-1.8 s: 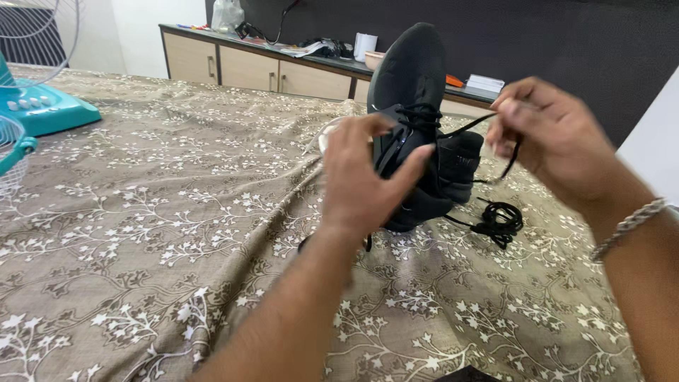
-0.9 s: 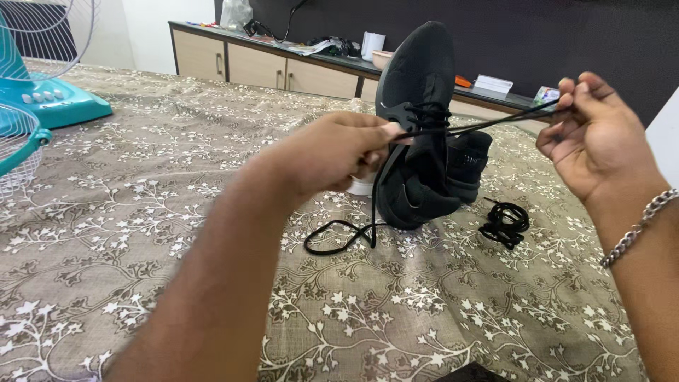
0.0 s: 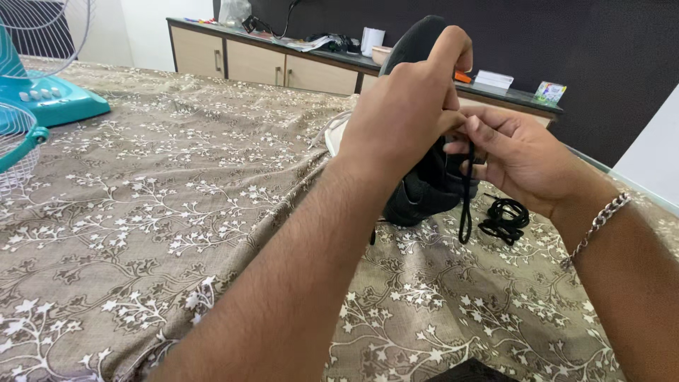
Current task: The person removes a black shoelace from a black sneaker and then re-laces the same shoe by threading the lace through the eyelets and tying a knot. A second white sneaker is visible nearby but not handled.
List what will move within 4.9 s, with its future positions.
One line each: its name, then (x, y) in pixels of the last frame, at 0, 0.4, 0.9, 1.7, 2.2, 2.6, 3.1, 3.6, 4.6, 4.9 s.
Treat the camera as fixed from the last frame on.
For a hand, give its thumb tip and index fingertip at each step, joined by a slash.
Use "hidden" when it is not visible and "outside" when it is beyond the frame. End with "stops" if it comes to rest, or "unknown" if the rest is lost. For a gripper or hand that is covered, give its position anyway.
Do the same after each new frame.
black sneaker: (426, 170) (417, 123) (415, 120) (410, 121) (413, 118) (412, 121) (421, 113) (417, 121) stops
black shoelace: (469, 170) (455, 139) (417, 128) (402, 128) (407, 118) (412, 116) (406, 120) (418, 116) (404, 128) (405, 126)
left hand: (458, 114)/(456, 64) (418, 140)/(395, 122) (409, 142)/(394, 120) (386, 140)/(364, 116) (389, 142)/(366, 121) (390, 137)/(365, 125) (375, 132)/(350, 126) (337, 124)/(324, 125) (379, 166)/(376, 163) (378, 185)/(382, 178)
right hand: (473, 120)/(442, 116) (472, 127)/(457, 120) (426, 130)/(420, 129) (405, 139)/(404, 139) (402, 141)/(403, 139) (406, 145)/(422, 138) (382, 169)/(407, 128) (476, 128)/(492, 109) (407, 169)/(441, 101) (410, 167)/(459, 102)

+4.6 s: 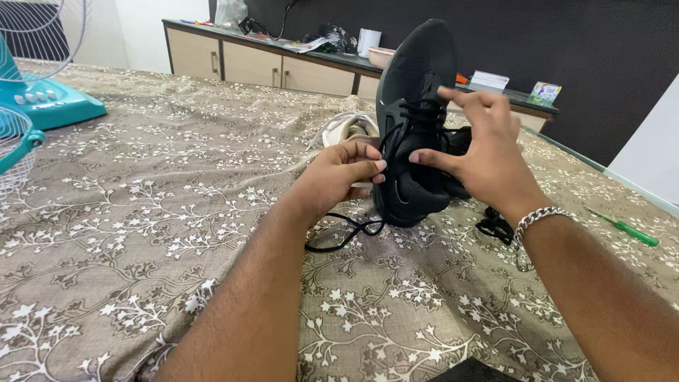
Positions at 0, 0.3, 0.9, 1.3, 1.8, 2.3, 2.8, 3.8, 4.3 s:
black shoelace: (403, 125) (404, 124) (399, 127) (390, 130) (401, 124) (384, 123) (391, 140) stops
left hand: (378, 165)/(376, 161) (378, 183)/(382, 176) (394, 163)/(382, 168) (317, 123)/(316, 126) (384, 163)/(368, 159) (308, 91)/(308, 106) (378, 150)/(374, 172) (387, 177)/(389, 203) (372, 159)/(375, 172)
right hand: (407, 166)/(440, 98) (410, 165)/(458, 99) (407, 160)/(422, 106) (409, 151)/(425, 110) (406, 151)/(422, 110) (409, 152)/(423, 111) (406, 151)/(422, 109) (411, 146)/(422, 109) (416, 133)/(421, 112)

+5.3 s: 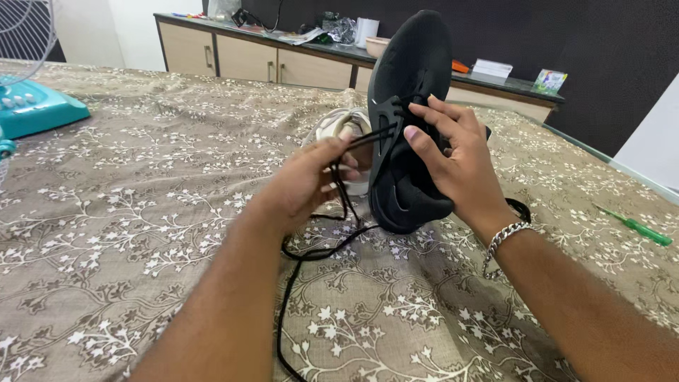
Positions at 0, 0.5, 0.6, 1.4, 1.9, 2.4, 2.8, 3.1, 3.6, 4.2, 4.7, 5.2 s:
black sneaker: (408, 122) (404, 126) (404, 133) (411, 138) (411, 138) (415, 131) (409, 132) (408, 129) (405, 122) (406, 119) (405, 129) (410, 131)
black shoelace: (371, 137) (373, 114) (387, 127) (398, 116) (463, 115) (435, 121) (441, 138) (442, 138) (437, 128) (434, 118) (445, 138) (449, 136)
left hand: (347, 133)/(349, 159) (265, 39)/(318, 60) (297, 9)/(367, 21) (346, 76)/(287, 65) (458, 121)/(454, 106) (422, 136)/(427, 128) (432, 147)/(424, 138) (437, 147)/(417, 138) (441, 149)/(418, 149) (436, 149)/(425, 149) (439, 149)/(437, 126) (439, 160)/(438, 123)
right hand: (409, 133)/(412, 111) (422, 112)/(417, 111) (430, 106)/(426, 100) (489, 114)/(458, 114) (476, 114)/(476, 113) (434, 155)/(441, 143) (442, 150)/(439, 158) (443, 148)/(436, 155) (444, 150)/(439, 154) (448, 144)/(440, 150) (459, 136)/(449, 143) (469, 144)/(463, 136)

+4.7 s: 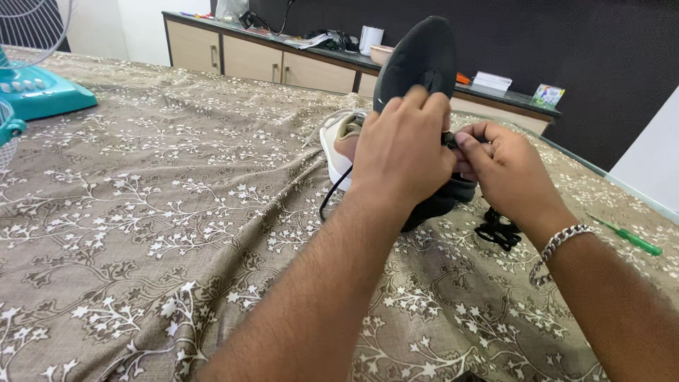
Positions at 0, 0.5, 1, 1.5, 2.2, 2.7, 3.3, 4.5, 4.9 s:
black shoelace: (450, 138) (453, 136) (443, 131) (438, 129) stops
left hand: (444, 147)/(443, 125) (443, 158)/(444, 122) (440, 163)/(439, 121) (426, 161)/(423, 114) (417, 138)/(422, 112) (414, 134)/(421, 112) (412, 132)/(420, 115) (433, 162)/(421, 112) (436, 165)/(421, 112)
right hand: (463, 136)/(453, 143) (473, 145)/(467, 137) (478, 143)/(471, 149) (451, 147)/(450, 138) (452, 150)/(451, 134) (452, 144)/(449, 139) (458, 140)/(461, 134) (465, 136)/(468, 139) (452, 151)/(456, 142)

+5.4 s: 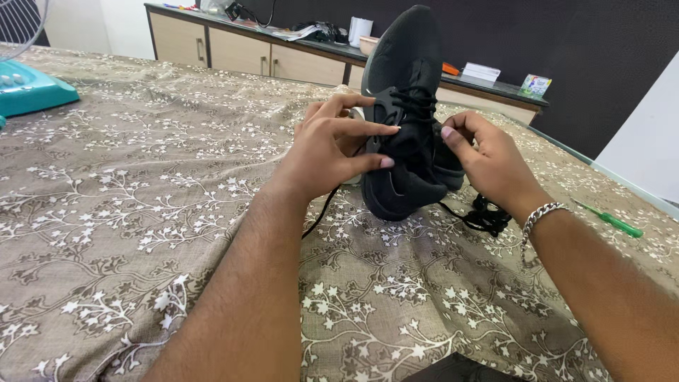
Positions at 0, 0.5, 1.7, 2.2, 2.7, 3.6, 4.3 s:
black shoelace: (420, 109) (421, 105) (415, 107) (408, 104) (426, 102) (419, 83) (423, 85)
left hand: (391, 168)/(392, 136) (415, 137)/(413, 117) (404, 132)/(368, 126) (369, 127)/(358, 136) (392, 99)/(372, 112) (417, 63)/(394, 75) (413, 102)/(401, 92)
right hand: (446, 132)/(445, 136) (439, 135)/(445, 133) (455, 134)/(460, 142) (449, 127)/(436, 147) (468, 74)/(447, 73) (437, 67)/(423, 80) (447, 61)/(436, 66)

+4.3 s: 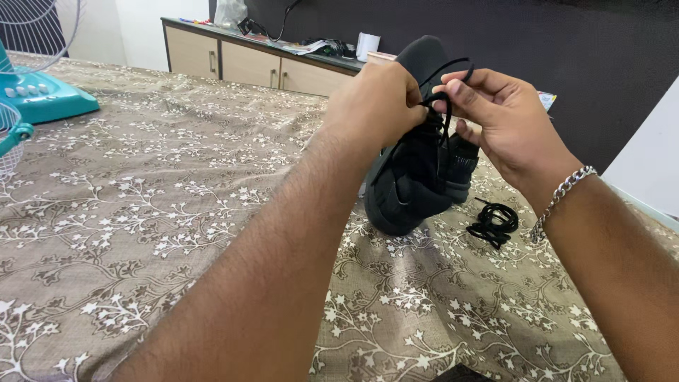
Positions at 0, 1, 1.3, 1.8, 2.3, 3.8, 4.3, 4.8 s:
black sneaker: (410, 140) (410, 140) (410, 140) (410, 140) (410, 140) (411, 137) (410, 126) (409, 134)
black shoelace: (433, 104) (427, 103) (425, 97) (434, 103) (427, 107) (418, 122) stops
left hand: (423, 120)/(412, 110) (412, 95)/(406, 91) (415, 50)/(419, 44) (419, 39)/outside (293, 21)/(292, 30) (411, 175)/(371, 156) (405, 175)/(365, 132) (405, 181)/(368, 137)
right hand: (457, 83)/(446, 86) (463, 93)/(448, 108) (456, 95)/(440, 109) (493, 84)/(477, 101) (584, 85)/(569, 85) (415, 173)/(429, 172) (424, 171)/(434, 165) (428, 170)/(434, 175)

